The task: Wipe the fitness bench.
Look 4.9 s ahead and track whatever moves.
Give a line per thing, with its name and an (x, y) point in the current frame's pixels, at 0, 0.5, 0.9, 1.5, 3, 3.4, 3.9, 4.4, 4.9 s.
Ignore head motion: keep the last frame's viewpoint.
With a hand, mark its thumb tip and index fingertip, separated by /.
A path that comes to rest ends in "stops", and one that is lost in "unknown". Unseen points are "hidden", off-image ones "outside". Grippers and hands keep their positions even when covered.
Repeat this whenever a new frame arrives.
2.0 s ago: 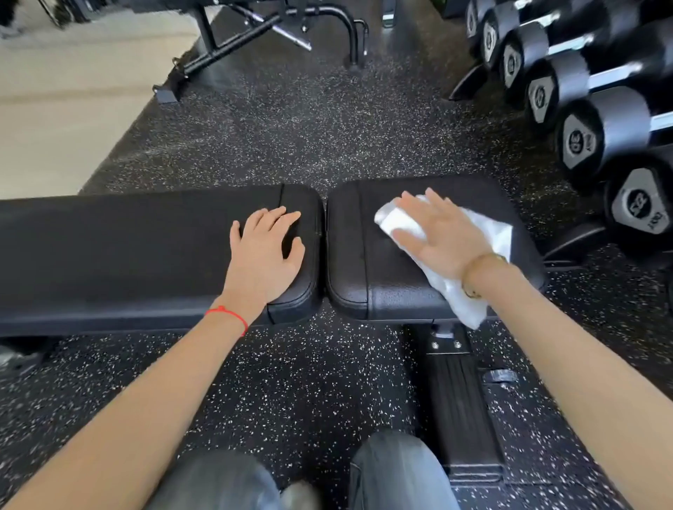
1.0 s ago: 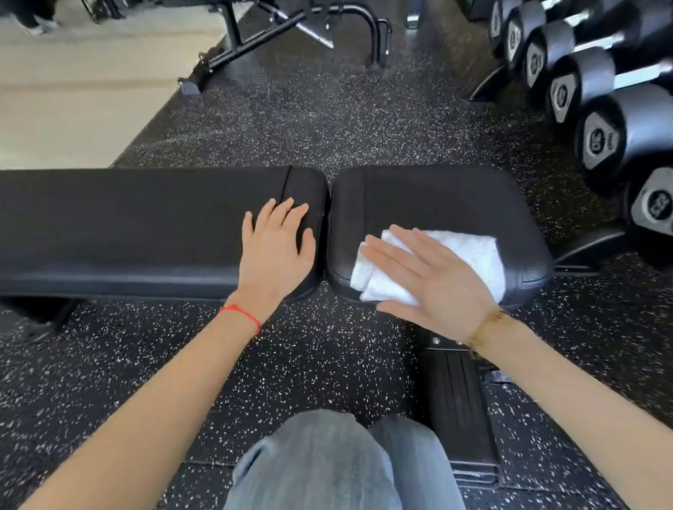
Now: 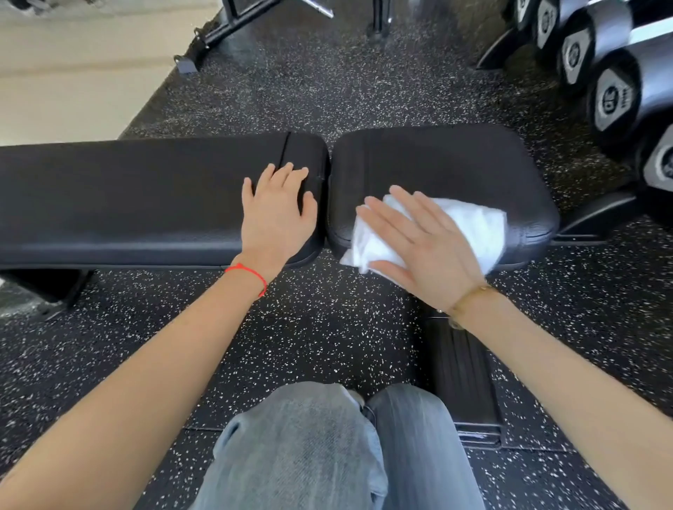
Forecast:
white cleaning cloth: (427, 237) (436, 197) (429, 193) (468, 166) (434, 232) (417, 232) (425, 235) (449, 236) (483, 238)
left hand: (305, 193)/(301, 170) (305, 192)/(300, 169) (305, 194)/(301, 170) (303, 195)/(300, 170) (303, 193)/(300, 170) (302, 193)/(301, 170) (303, 193)/(300, 169) (302, 193)/(300, 169) (334, 195)/(336, 171)
right hand: (374, 257)/(371, 206) (394, 169)/(395, 146) (402, 186)/(399, 156) (435, 154)/(434, 138) (410, 258)/(399, 216) (396, 263)/(378, 227) (399, 262)/(386, 225) (409, 257)/(407, 214) (442, 258)/(449, 207)

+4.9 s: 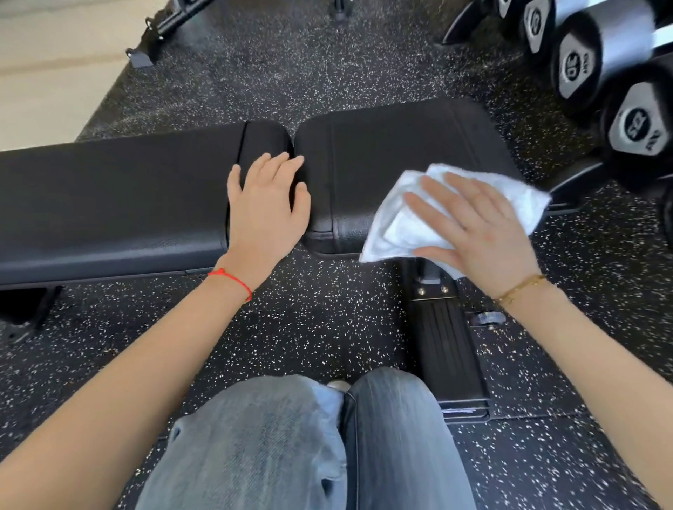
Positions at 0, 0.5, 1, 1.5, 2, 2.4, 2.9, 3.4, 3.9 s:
white cleaning cloth: (452, 216) (464, 208) (431, 186) (403, 183) (399, 212) (413, 216) (437, 215) (423, 198) (391, 165)
left hand: (297, 184)/(297, 159) (311, 185)/(312, 160) (274, 189)/(268, 167) (276, 190)/(271, 168) (278, 189)/(273, 169) (293, 186)/(293, 163) (306, 186)/(303, 163) stops
right hand: (414, 240)/(415, 187) (438, 209)/(440, 169) (401, 161)/(393, 143) (367, 165)/(352, 150) (371, 231)/(359, 186) (378, 246)/(367, 200) (402, 238)/(401, 187) (391, 183)/(381, 161) (354, 147)/(347, 145)

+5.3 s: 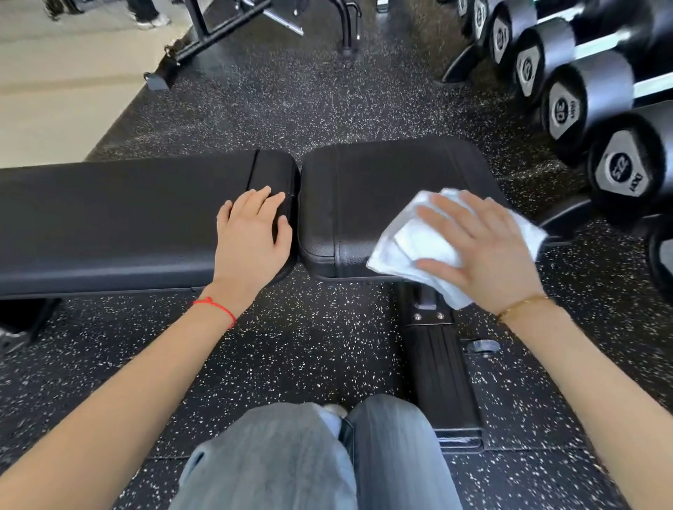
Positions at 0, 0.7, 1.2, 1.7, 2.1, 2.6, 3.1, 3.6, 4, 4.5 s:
white cleaning cloth: (452, 243) (411, 220) outside hidden hidden hidden outside outside outside outside
left hand: (278, 218)/(276, 196) (277, 212)/(277, 193) outside unknown
right hand: (418, 260)/(423, 212) (373, 194)/(373, 183) outside unknown

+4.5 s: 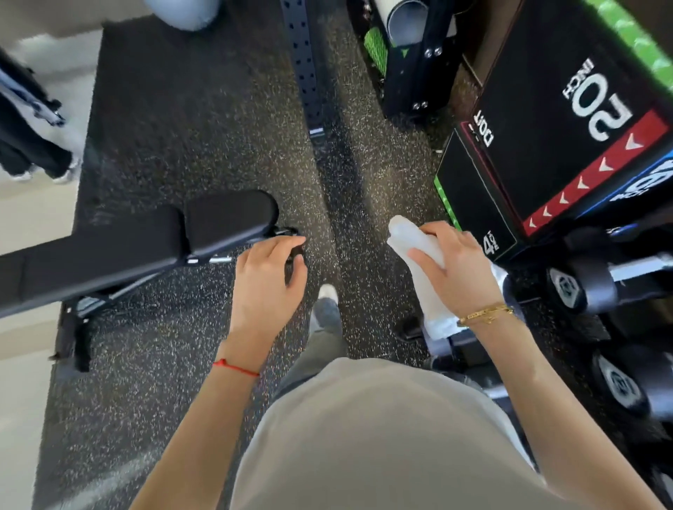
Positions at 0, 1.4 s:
white cleaning cloth: (442, 277) outside
left hand: (296, 259)/(299, 242) outside
right hand: (414, 249)/(423, 234) outside

